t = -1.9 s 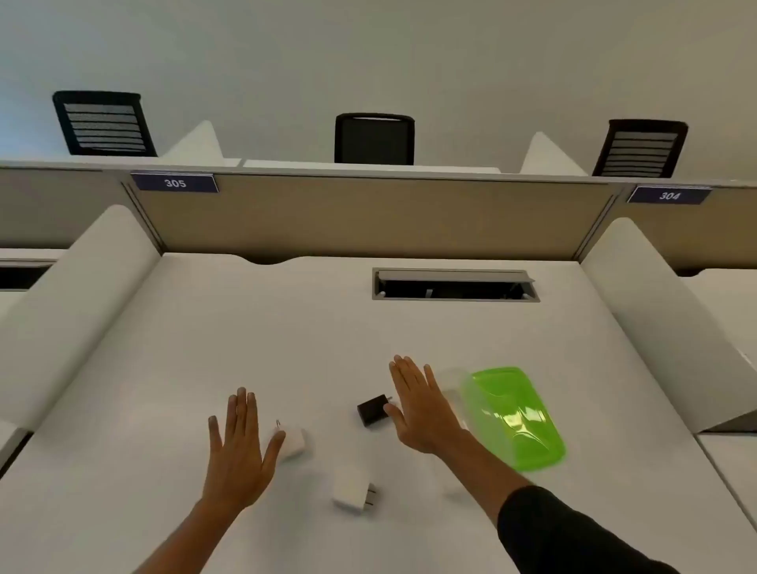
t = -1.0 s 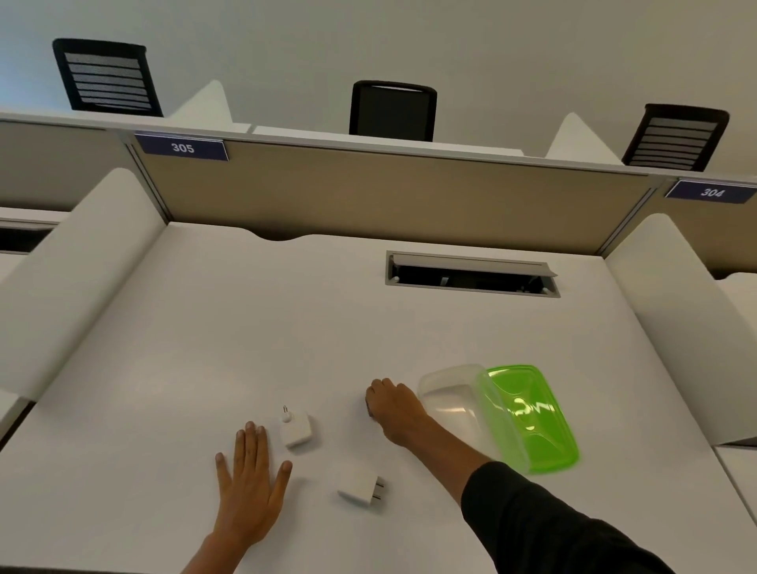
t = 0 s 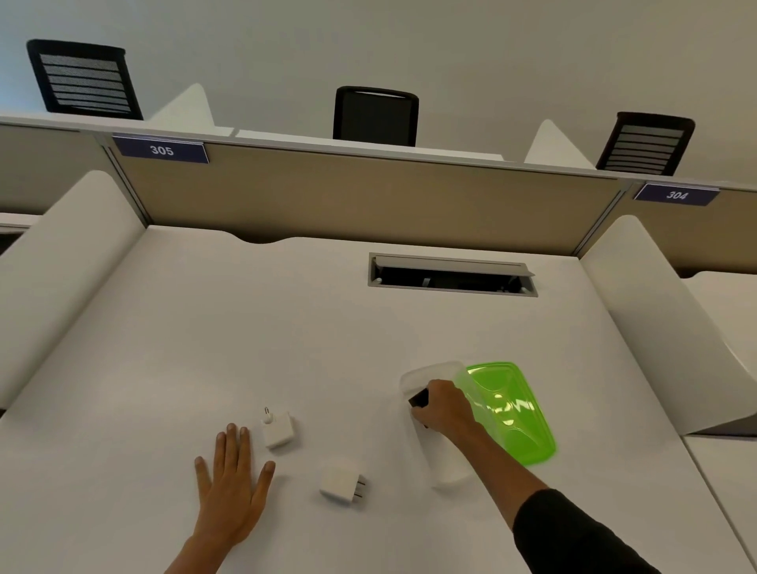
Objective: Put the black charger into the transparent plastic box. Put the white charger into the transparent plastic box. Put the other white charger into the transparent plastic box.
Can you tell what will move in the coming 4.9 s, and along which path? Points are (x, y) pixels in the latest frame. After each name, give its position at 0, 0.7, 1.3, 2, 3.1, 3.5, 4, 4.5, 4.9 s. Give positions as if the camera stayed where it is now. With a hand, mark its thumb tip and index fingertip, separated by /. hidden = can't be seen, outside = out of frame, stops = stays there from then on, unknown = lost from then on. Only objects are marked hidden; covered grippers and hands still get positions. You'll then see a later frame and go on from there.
white charger: (339, 484) (339, 484) (349, 455) (363, 415) hidden hidden (437, 398) stops
white charger: (278, 431) (278, 431) (278, 431) (278, 431) (278, 431) (278, 431) (278, 431) (275, 432) (285, 414)
right hand: (419, 408)/(429, 399) (420, 379)/(429, 375) (329, 491)/(348, 447) (351, 423)/(375, 413) (432, 396)/(450, 393) (429, 370)/(442, 369) (303, 440)/(306, 403) (293, 450)/(288, 415) (293, 432)/(304, 404)

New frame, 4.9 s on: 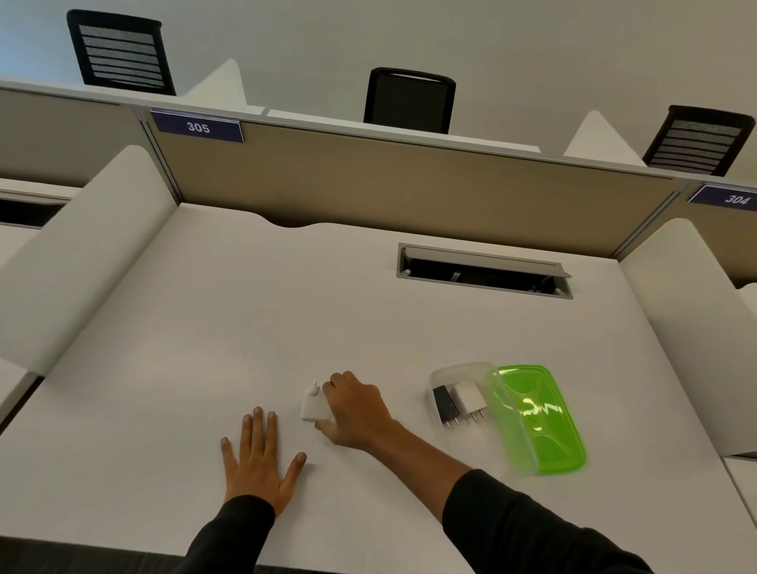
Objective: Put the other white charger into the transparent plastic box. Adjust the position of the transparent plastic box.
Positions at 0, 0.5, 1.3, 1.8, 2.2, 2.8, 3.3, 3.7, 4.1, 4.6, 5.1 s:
white charger: (316, 405) (471, 394) (491, 457) (511, 474) (603, 493) stops
transparent plastic box: (480, 421) (480, 421) (480, 421) (480, 421) (480, 421) (484, 428) (450, 404) (438, 401) stops
green plastic lid: (535, 418) (535, 418) (535, 418) (535, 418) (535, 418) (535, 418) (535, 418) (535, 418) (535, 418) (532, 419) (542, 394)
left hand: (301, 454)/(265, 418) (299, 453)/(263, 418) (300, 451)/(263, 418) (301, 450)/(261, 414) (384, 408)/(371, 377) (435, 385)/(430, 375) (390, 405)/(382, 398) (385, 421)/(378, 414) (381, 411)/(374, 407) (381, 400)/(374, 388) (381, 399)/(374, 387)
right hand: (320, 422)/(331, 394) (456, 407)/(476, 396) (457, 461)/(481, 450) (458, 463)/(487, 451) (498, 449)/(519, 441) (520, 461)/(527, 454) (502, 396)/(501, 382) (491, 379)/(483, 364) (500, 380)/(500, 371) (526, 486)/(531, 458) (552, 447)/(551, 440)

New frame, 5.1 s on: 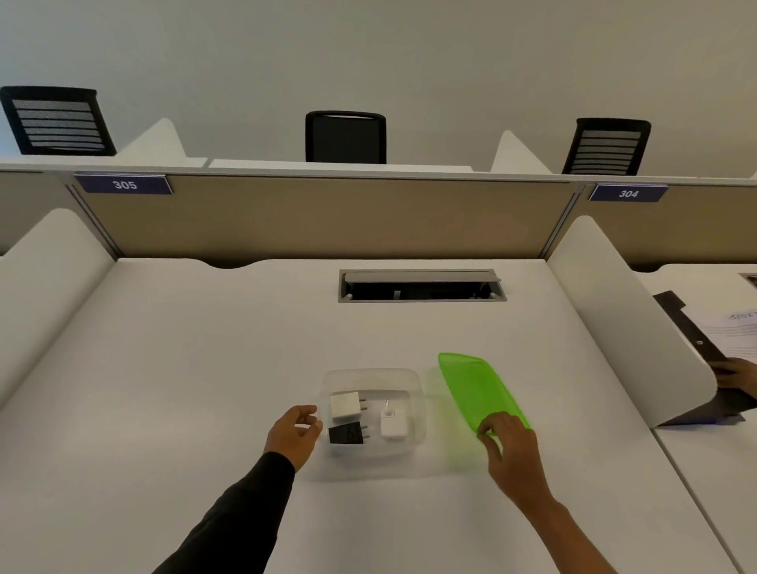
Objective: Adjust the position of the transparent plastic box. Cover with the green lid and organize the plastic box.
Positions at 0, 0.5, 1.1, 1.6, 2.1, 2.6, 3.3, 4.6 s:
green plastic lid: (481, 394) (422, 341) (381, 383) (374, 404) stops
left hand: (318, 422)/(314, 412) (343, 388)/(335, 366) (329, 411)/(325, 390) (324, 427)/(317, 409) (326, 425)/(319, 410) (324, 437)/(319, 418) (326, 387)/(324, 388) (326, 369)/(324, 382)
right hand: (487, 443)/(484, 436) (483, 333)/(481, 325) (425, 363)/(432, 353) (410, 388)/(415, 388) (409, 386)/(417, 385) (408, 385)/(422, 383) (415, 381)/(417, 380) (418, 378)/(417, 396)

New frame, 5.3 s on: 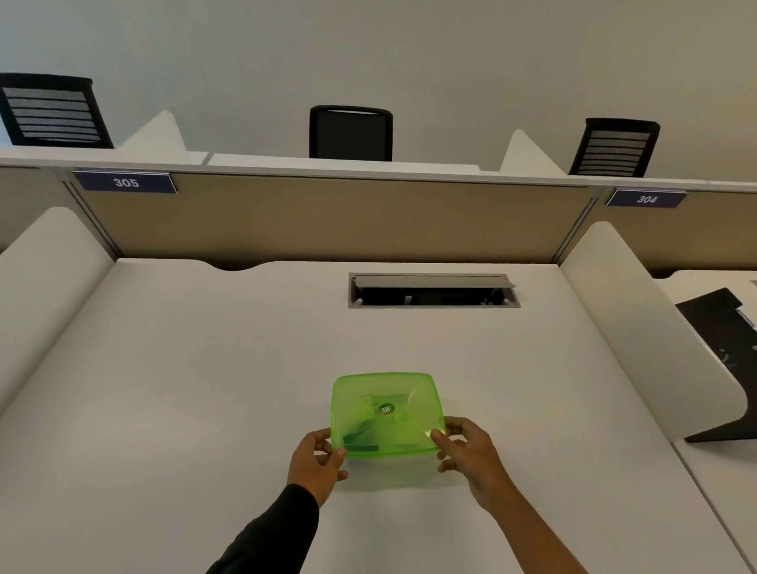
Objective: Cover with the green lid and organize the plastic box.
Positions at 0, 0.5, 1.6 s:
transparent plastic box: (387, 427) (383, 354) (383, 335)
green plastic lid: (386, 413) (382, 339) (383, 321)
left hand: (339, 457)/(333, 440) (345, 368)/(336, 358) (352, 370)/(316, 335)
right hand: (433, 437)/(438, 428) (424, 357)/(431, 352) (418, 352)/(442, 316)

